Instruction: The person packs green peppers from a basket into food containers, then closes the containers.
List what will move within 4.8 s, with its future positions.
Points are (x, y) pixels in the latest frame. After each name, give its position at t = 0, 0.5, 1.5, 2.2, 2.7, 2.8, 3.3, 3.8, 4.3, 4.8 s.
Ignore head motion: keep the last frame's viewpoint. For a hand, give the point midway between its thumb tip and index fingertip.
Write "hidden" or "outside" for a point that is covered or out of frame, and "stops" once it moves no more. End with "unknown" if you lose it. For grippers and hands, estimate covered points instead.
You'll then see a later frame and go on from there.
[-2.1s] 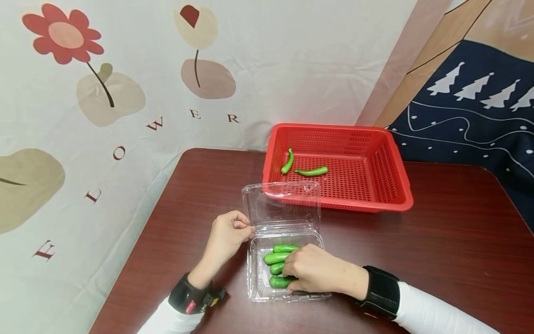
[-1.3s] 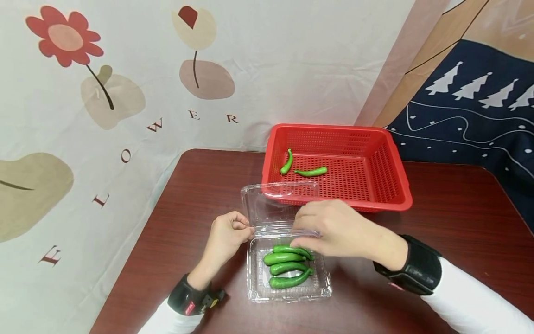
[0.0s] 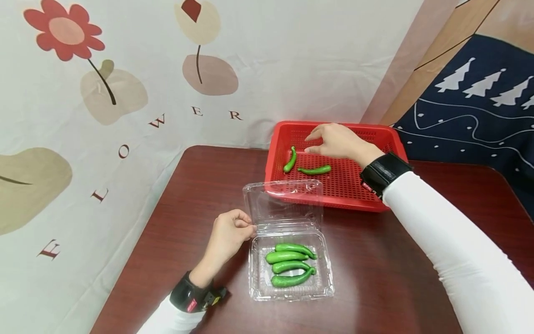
green pepper: (315, 171) (313, 172) (323, 173) (330, 166) (330, 149) (331, 145) (335, 142) (329, 158) (311, 196) (292, 230)
right hand: (309, 147) (320, 171) (323, 170) (331, 169) (332, 151) (333, 149) (338, 147) (331, 164) (311, 203) (294, 233)

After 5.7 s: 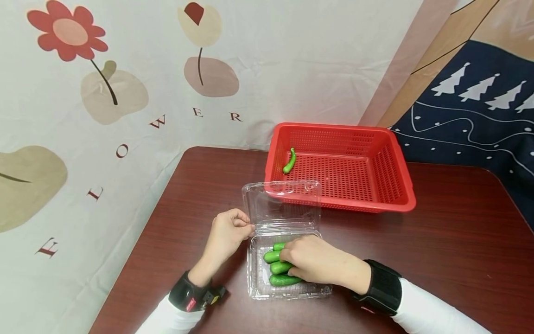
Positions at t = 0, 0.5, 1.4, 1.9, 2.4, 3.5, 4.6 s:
green pepper: (291, 162) (291, 162) (291, 162) (291, 162) (291, 162) (296, 170) (307, 149)
right hand: (288, 271) (291, 276) (288, 242) (293, 185) (294, 149) (300, 171) (315, 154)

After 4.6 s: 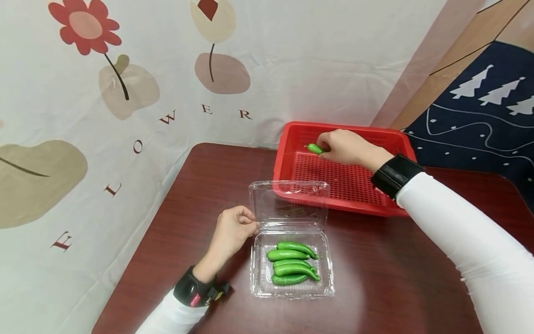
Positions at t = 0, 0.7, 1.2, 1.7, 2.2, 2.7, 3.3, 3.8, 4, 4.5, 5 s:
green pepper: (317, 149) (334, 143) (340, 147) (332, 166) (323, 191) (304, 221) (292, 244) (289, 256) (289, 259) (293, 264) (323, 274)
right hand: (325, 155) (337, 148) (341, 153) (333, 172) (323, 197) (304, 225) (291, 246) (288, 258) (288, 260) (290, 259) (308, 243)

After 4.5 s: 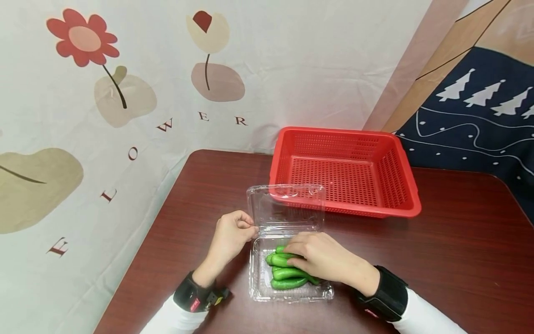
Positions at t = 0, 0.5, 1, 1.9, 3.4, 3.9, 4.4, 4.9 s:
clear plastic clamshell container: (290, 244) (296, 245) (303, 245) (313, 247) (317, 256) (318, 263) stops
green pepper: (286, 262) (316, 259) stops
left hand: (256, 230) (262, 231) (272, 228) (282, 227) (285, 228) (284, 231) (275, 231) (273, 248)
right hand: (287, 261) (304, 244) (345, 210) (357, 196) (365, 227) (369, 259) (364, 290) (361, 305)

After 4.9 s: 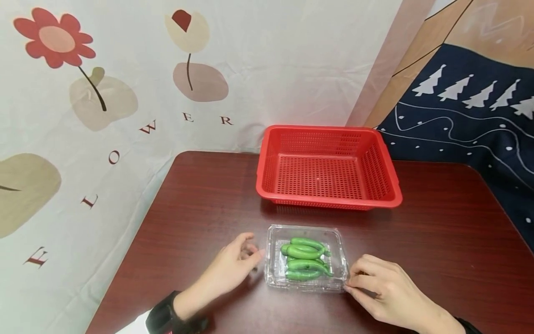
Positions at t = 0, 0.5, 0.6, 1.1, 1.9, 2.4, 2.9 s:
left hand: (262, 245) (271, 274) stops
right hand: (349, 294) (347, 296) (346, 296) (359, 271) (350, 293) stops

